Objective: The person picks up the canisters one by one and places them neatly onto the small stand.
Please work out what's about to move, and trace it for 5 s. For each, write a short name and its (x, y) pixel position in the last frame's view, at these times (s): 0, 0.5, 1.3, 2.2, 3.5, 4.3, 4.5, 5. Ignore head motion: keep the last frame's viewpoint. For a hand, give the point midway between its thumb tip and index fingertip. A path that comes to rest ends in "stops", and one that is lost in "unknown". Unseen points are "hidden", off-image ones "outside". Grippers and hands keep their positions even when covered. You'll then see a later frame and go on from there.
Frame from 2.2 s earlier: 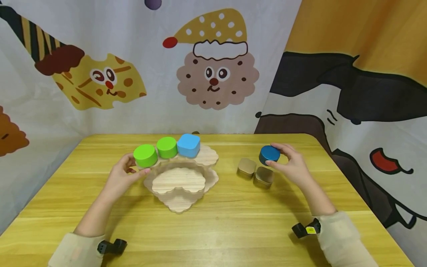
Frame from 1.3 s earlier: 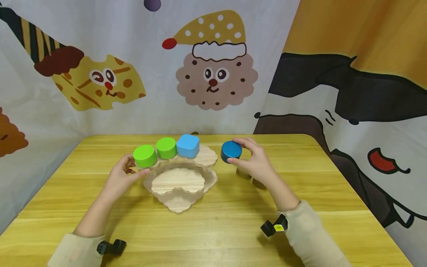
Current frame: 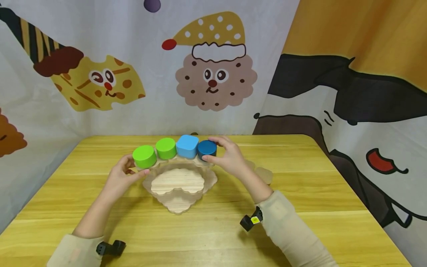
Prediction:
gold square canister: (264, 177) (264, 177) (264, 177) (264, 177) (262, 177) (254, 177) (248, 179) (224, 185)
right hand: (206, 147) (208, 148) (243, 162) (267, 174) (268, 177) (257, 177) (251, 179) (228, 186)

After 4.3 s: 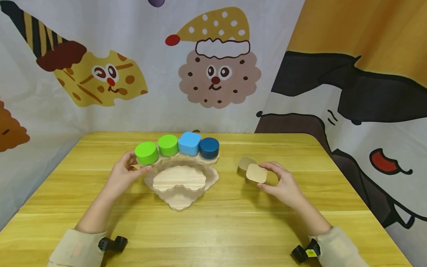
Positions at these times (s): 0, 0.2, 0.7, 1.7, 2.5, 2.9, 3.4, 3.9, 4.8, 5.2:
gold square canister: (256, 175) (250, 177) (227, 183) (183, 183) (168, 177) (165, 176) stops
right hand: (259, 176) (253, 177) (230, 184) (186, 183) (170, 176) (167, 175) (167, 175) (172, 175) (216, 187) (235, 172)

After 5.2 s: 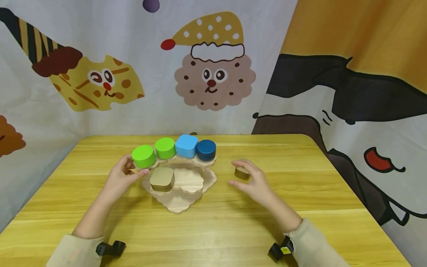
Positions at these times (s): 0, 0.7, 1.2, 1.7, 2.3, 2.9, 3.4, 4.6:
gold square canister: (243, 170) (243, 170) (244, 168) (245, 168) (244, 168) (243, 165) (243, 162) (211, 175)
right hand: (232, 173) (248, 164) (248, 167) (248, 167) (249, 167) (248, 164) (248, 162) (216, 176)

